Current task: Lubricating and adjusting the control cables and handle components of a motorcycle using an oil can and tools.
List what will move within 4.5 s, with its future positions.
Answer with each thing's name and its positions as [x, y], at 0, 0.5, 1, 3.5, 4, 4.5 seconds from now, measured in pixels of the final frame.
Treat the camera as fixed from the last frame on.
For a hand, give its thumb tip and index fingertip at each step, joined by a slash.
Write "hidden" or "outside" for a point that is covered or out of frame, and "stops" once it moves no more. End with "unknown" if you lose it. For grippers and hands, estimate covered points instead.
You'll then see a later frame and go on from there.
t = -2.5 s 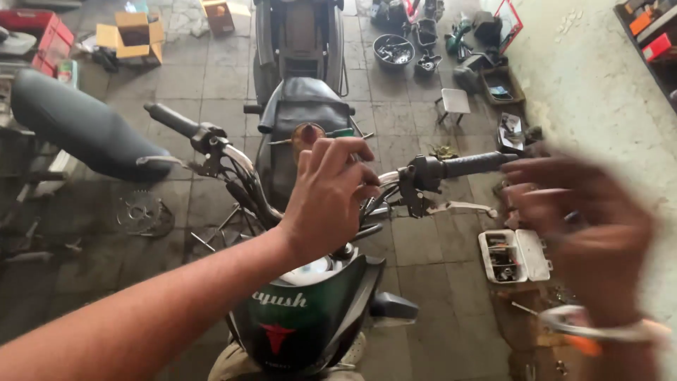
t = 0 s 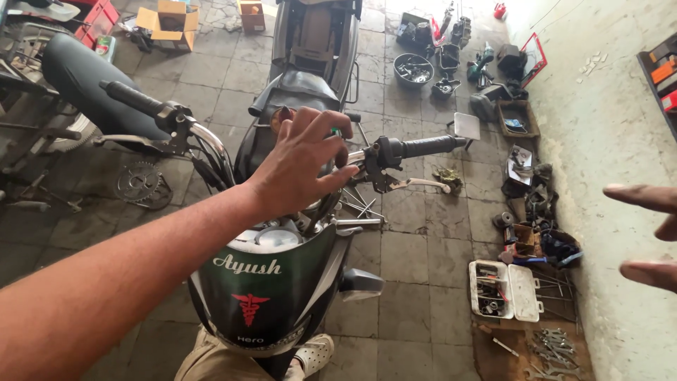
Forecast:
black clutch cable: [336, 186] [335, 183] [334, 186] [334, 183] [330, 186] [322, 182]
left hand: [353, 179]/[337, 165] [344, 173]/[332, 162] [343, 173]/[335, 169] [339, 166]/[335, 161] [338, 178]/[334, 175] [339, 167]/[338, 159]

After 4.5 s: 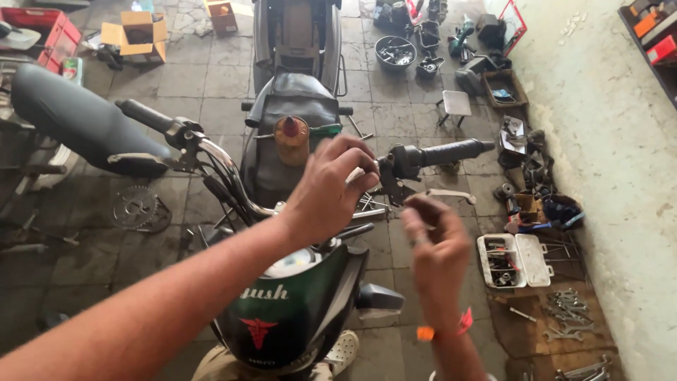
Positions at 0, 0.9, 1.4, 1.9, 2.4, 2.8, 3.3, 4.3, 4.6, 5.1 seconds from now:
yellowish oil can with red nozzle: [292, 139] [294, 138] [483, 123] [454, 218] [425, 199] [420, 201] [416, 210] [416, 200] [420, 197] [507, 235]
silver clutch lever: [446, 193] [446, 193] [446, 193] hidden hidden hidden hidden hidden hidden [433, 183]
black clutch cable: [358, 197] [295, 210] hidden hidden hidden hidden hidden hidden hidden hidden
left hand: [372, 180]/[370, 172] [303, 196]/[300, 184] [407, 279]/[412, 245] [421, 265]/[428, 252] [418, 270]/[422, 263] [421, 261]/[423, 260] [421, 258]/[425, 259] [440, 245]/[444, 235] [433, 258]/[435, 260] [467, 240]/[445, 186]
right hand: [408, 216]/[412, 203] [287, 158]/[307, 126] [462, 159]/[519, 103] [438, 255]/[468, 203] [422, 218]/[448, 197] [427, 222]/[445, 198] [424, 219]/[443, 210] [433, 217]/[443, 203] [435, 216]/[445, 197] [476, 266]/[526, 216]

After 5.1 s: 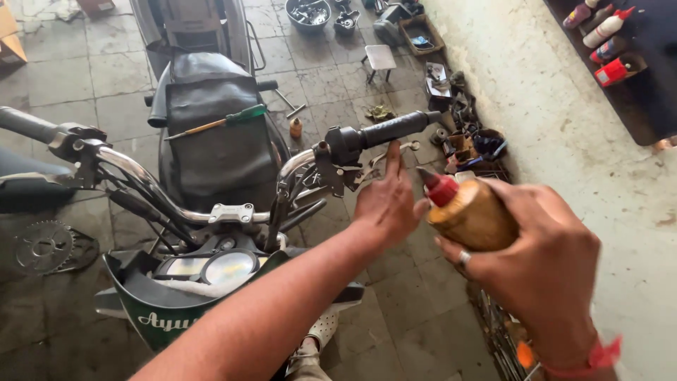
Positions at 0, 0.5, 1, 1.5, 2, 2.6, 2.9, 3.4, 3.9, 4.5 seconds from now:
yellowish oil can with red nozzle: [470, 214] [512, 292] [517, 313] [467, 282] [382, 228] [191, 122] [214, 134] [206, 141] [214, 147] [214, 147]
silver clutch lever: [383, 156] [383, 158] [386, 158] [395, 175] stops
black clutch cable: hidden hidden hidden hidden hidden hidden hidden hidden [279, 210] [336, 230]
left hand: [426, 207]/[395, 157] [430, 201]/[397, 175] [435, 196]/[399, 170] [433, 259]/[449, 204] [382, 267]/[316, 152] [236, 143]/[154, 96] [246, 163]/[179, 105] [237, 169]/[172, 115] [297, 223]/[289, 200] [334, 251]/[328, 248]
right hand: [441, 239]/[479, 181] [480, 299]/[526, 255] [529, 335]/[558, 287] unknown

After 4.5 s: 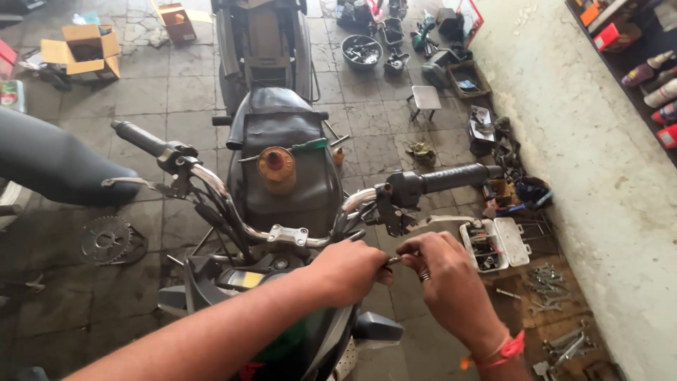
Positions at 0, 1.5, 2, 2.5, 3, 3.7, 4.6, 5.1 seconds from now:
black clutch cable: [389, 260] [415, 252] [419, 280] [410, 266] [397, 251] [394, 253] [397, 256] [401, 257]
left hand: [383, 280]/[377, 276] [414, 260]/[398, 255] [439, 240]/[440, 232] [427, 207]/[421, 206] [393, 212]/[372, 199] [404, 226]/[392, 213] [399, 224]/[392, 215] [404, 224]/[400, 221]
right hand: [407, 258]/[404, 249] [408, 263]/[405, 249] [404, 265]/[406, 252] [403, 263]/[414, 241] [395, 261]/[409, 236] [397, 259]/[410, 235] [402, 254]/[410, 237] [398, 256]/[409, 243]

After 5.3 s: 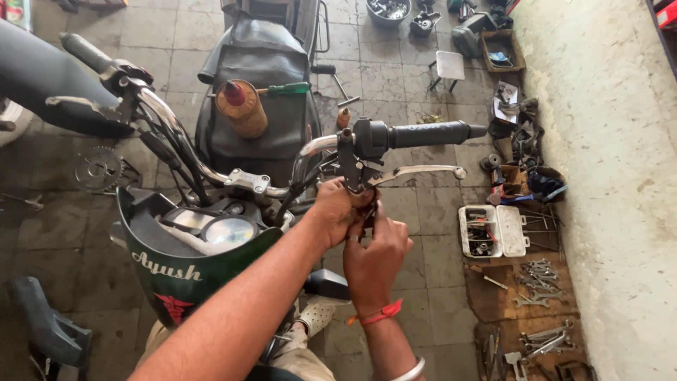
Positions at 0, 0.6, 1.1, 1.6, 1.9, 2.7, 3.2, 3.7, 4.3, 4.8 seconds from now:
black clutch cable: [363, 222] [362, 222] [360, 226] [371, 232] [356, 223] [357, 220] [341, 206] [329, 202] [316, 191] [305, 182]
left hand: [373, 190]/[369, 187] [374, 191]/[369, 190] [366, 200]/[367, 193] [409, 191]/[414, 168] [387, 185]/[392, 182] [383, 182]/[371, 178] [376, 181]/[374, 176] [372, 184]/[373, 182] [306, 172]/[304, 144] [291, 194]/[292, 187]
right hand: [359, 221]/[375, 203] [386, 207]/[374, 206] [381, 205]/[379, 208] [386, 210]/[385, 204] [379, 203]/[381, 202] [379, 204]/[378, 206] [349, 193]/[341, 198] [328, 182]/[313, 188] [337, 185]/[332, 180] [337, 200]/[335, 202]

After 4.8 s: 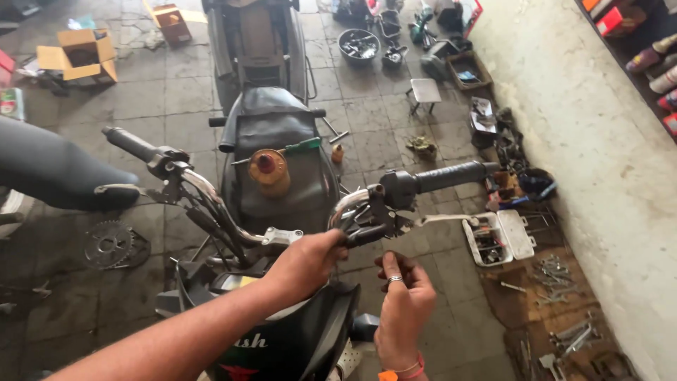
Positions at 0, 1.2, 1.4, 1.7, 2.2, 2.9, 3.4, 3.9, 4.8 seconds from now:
black clutch cable: [354, 239] [375, 239] [374, 239] [377, 238] [376, 242] [370, 237] [369, 237] [365, 244] [365, 244]
left hand: [345, 252]/[343, 245] [375, 249]/[350, 254] [375, 249]/[352, 253] [377, 252]/[350, 254] [369, 248]/[344, 252] [365, 244]/[339, 248] [360, 248]/[334, 252] [234, 174]/[210, 159] [156, 169]/[155, 184]
right hand: [391, 253]/[387, 254] [401, 312]/[417, 312] [483, 346]/[514, 365] outside outside outside unknown

